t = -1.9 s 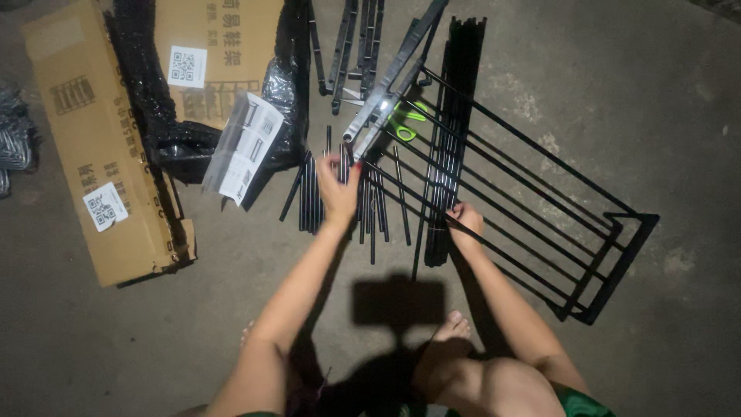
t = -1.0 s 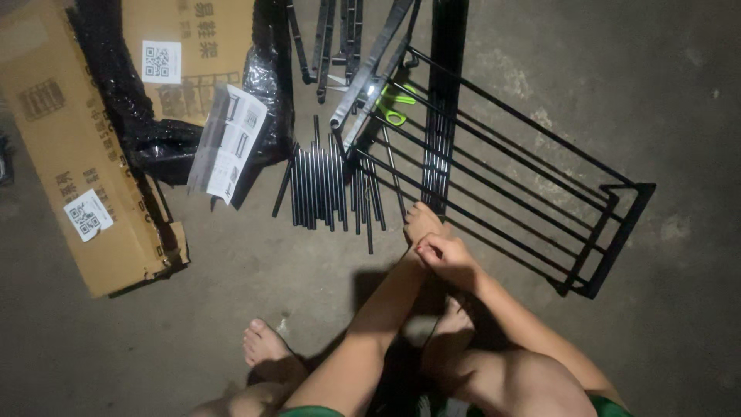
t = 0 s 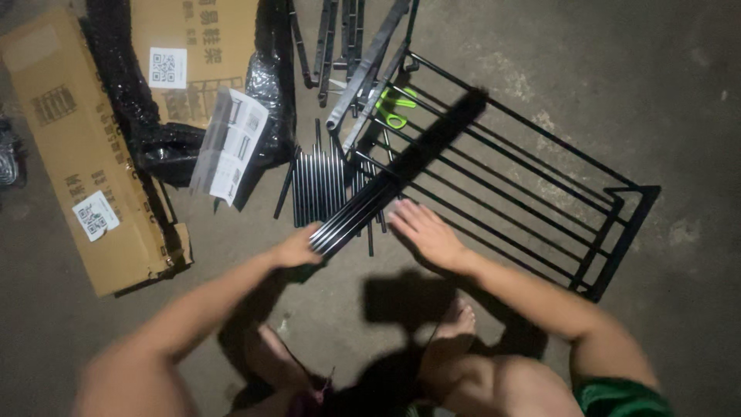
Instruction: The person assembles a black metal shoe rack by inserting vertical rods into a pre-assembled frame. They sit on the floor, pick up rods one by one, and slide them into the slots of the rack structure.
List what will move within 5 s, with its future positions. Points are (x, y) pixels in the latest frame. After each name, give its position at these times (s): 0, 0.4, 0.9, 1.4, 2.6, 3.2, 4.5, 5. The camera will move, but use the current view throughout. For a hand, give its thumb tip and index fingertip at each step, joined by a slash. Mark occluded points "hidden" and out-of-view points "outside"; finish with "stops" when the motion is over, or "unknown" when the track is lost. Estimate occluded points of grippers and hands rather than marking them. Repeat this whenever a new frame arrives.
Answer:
black metal shoe rack frame: (489, 174) (489, 174) (489, 174) (489, 174) (497, 156) stops
bundle of long black rods: (396, 176) (369, 226) (354, 219) (399, 205) stops
long black rod: hidden hidden hidden (532, 195) (595, 106) (599, 95) (596, 58) (596, 58)
long black rod: hidden hidden hidden hidden hidden hidden (377, 242) (424, 256)
left hand: (321, 260)/(324, 232) (268, 252)/(286, 228) (271, 229)/(275, 209) (283, 184)/(276, 169) outside outside (391, 9)/(401, 10) (389, 16)/(397, 14)
right hand: (413, 236)/(393, 213) (369, 230)/(364, 211) (399, 236)/(396, 229) (528, 196)/(521, 181) (585, 97)/(581, 77) (592, 84)/(584, 62) (414, 245)/(415, 240) (453, 265)/(452, 257)

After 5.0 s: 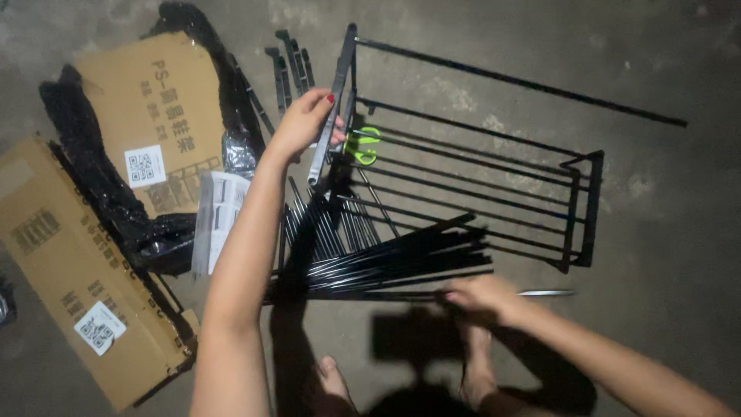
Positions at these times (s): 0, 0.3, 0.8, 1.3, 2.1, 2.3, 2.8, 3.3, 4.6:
black metal shoe rack frame: (460, 183) (464, 181) (461, 179) (458, 174) (457, 178) (455, 178) (452, 174) (451, 171) (458, 179)
long black rod: (423, 297) (444, 293) (521, 144) (512, 145) (512, 123) (510, 129) (509, 123) (506, 129) (506, 129)
left hand: (329, 99)/(337, 95) (333, 98)/(339, 93) (334, 84)/(342, 81) (332, 75)/(342, 72) (337, 81)/(345, 75) (334, 81)/(342, 73) (331, 78)/(338, 72) (326, 80)/(336, 74) (229, 160)/(228, 153)
right hand: (451, 299)/(448, 291) (483, 301)/(483, 298) (565, 178)/(560, 160) (571, 178)/(565, 165) (581, 148)/(581, 141) (574, 150)/(571, 146) (568, 149)/(571, 142) (472, 225)/(473, 227) (416, 294)/(412, 289)

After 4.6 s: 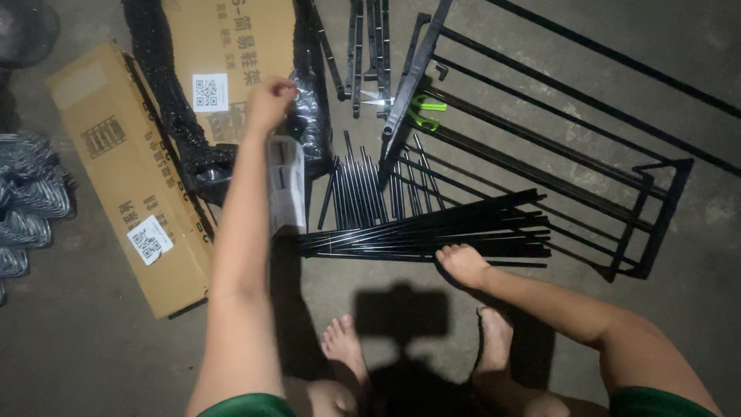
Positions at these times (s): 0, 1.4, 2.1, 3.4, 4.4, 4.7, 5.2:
black plastic side bracket: hidden (412, 19) (504, 95) (330, 188) (431, 207) (506, 213) (509, 221)
short black rod: hidden hidden hidden (371, 179) (733, 234) outside outside
left hand: (293, 93)/(293, 86) (401, 34)/(403, 12) (545, 125)/(554, 112) (348, 190)/(342, 180) (441, 218)/(437, 209) (527, 230)/(526, 218) (525, 230)/(528, 225)
right hand: (451, 264)/(447, 259) (461, 194)/(457, 174) (506, 176)/(511, 155) (361, 198)/(372, 194) (724, 214)/(702, 218) outside outside

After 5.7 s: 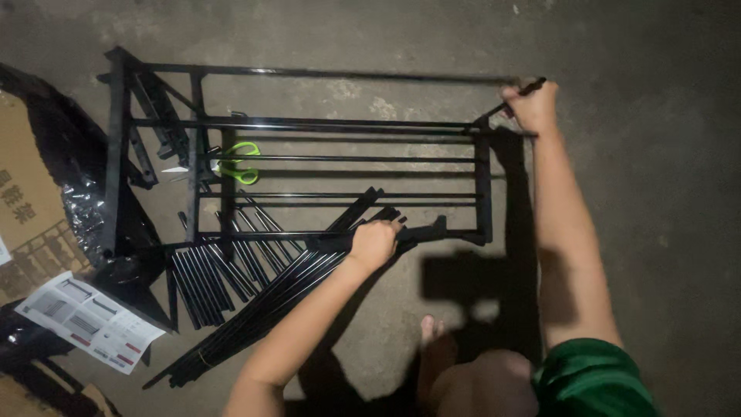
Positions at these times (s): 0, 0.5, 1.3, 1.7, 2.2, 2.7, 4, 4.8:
black metal shoe rack frame: (330, 166) (330, 166) (330, 166) (330, 166) (330, 166) (330, 166) (322, 185) (323, 184)
black plastic side bracket: (377, 239) (377, 235) (383, 236) (383, 237) (464, 189) (546, 190) (554, 190) (540, 189)
short black rod: (513, 101) (506, 104) (505, 102) (513, 102) (489, 108) stops
left hand: (393, 238)/(394, 233) (394, 235)/(396, 234) (399, 235)/(400, 232) (403, 231)/(401, 230) (479, 189)/(477, 185) (509, 222)/(510, 206) (479, 126)/(494, 115) (482, 122)/(505, 106)
right hand: (504, 92)/(512, 101) (513, 83)/(515, 97) (504, 96)/(507, 98) (506, 101)/(509, 99) (491, 166)/(484, 158) (546, 146)/(549, 124) (535, 116)/(532, 101) (529, 114)/(528, 92)

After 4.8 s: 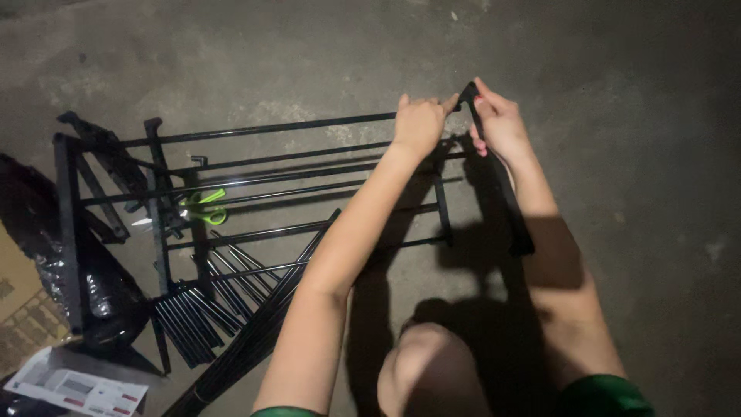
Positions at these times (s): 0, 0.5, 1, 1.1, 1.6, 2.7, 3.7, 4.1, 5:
black metal shoe rack frame: (295, 197) (287, 190) (286, 193) (283, 189) (292, 192) (289, 189) (304, 173) stops
black plastic side bracket: (499, 169) (491, 169) (489, 169) (488, 165) (483, 167) (477, 164) (484, 133) stops
short black rod: hidden hidden hidden hidden hidden hidden hidden (232, 292) (329, 273)
left hand: (437, 115)/(456, 97) (444, 105)/(440, 108) (439, 107)/(438, 112) (438, 106)/(438, 111) (460, 109)/(451, 105) (446, 104)/(444, 91) (163, 320)/(164, 313) (186, 307)/(188, 308) (306, 298)/(312, 287)
right hand: (477, 100)/(473, 81) (470, 100)/(466, 79) (468, 100)/(463, 79) (468, 101)/(464, 78) (471, 102)/(469, 80) (471, 104)/(471, 82) (240, 298)/(235, 291) (224, 302)/(233, 285) (321, 280)/(319, 283)

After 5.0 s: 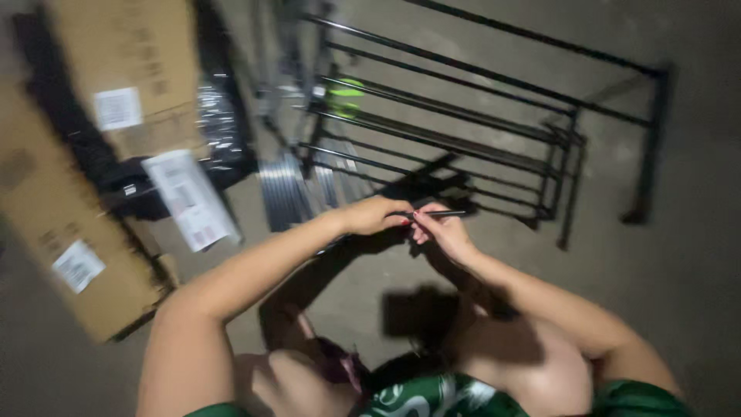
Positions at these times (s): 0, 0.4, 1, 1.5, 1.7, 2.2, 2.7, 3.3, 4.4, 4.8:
black metal shoe rack frame: (446, 116) (446, 116) (434, 114) (428, 114) (431, 112) (461, 109) (438, 111) (441, 119) (476, 115) (479, 114)
black plastic side bracket: (652, 144) (652, 144) (652, 144) (652, 144) (652, 144) (640, 139) (630, 147) (630, 147) (642, 136) (643, 137)
short black rod: (431, 213) (623, 257) (599, 251) (584, 226) (581, 221) (576, 227) (581, 232) (578, 233) hidden hidden
left hand: (403, 225)/(408, 219) (524, 220)/(522, 211) (554, 234)/(544, 217) (550, 223)/(533, 212) (552, 223)/(539, 208) (620, 235)/(624, 227) (531, 211)/(525, 206) (539, 213)/(531, 213) (627, 228)/(663, 195) (644, 231)/(675, 211)
right hand: (422, 216)/(416, 219) (617, 252)/(614, 250) (593, 251)/(595, 246) (571, 212)/(566, 221) (574, 204)/(565, 215) (569, 213)/(571, 214) (586, 209)/(583, 227) (590, 209)/(579, 228) (569, 204)/(568, 200) (574, 207)/(582, 196)

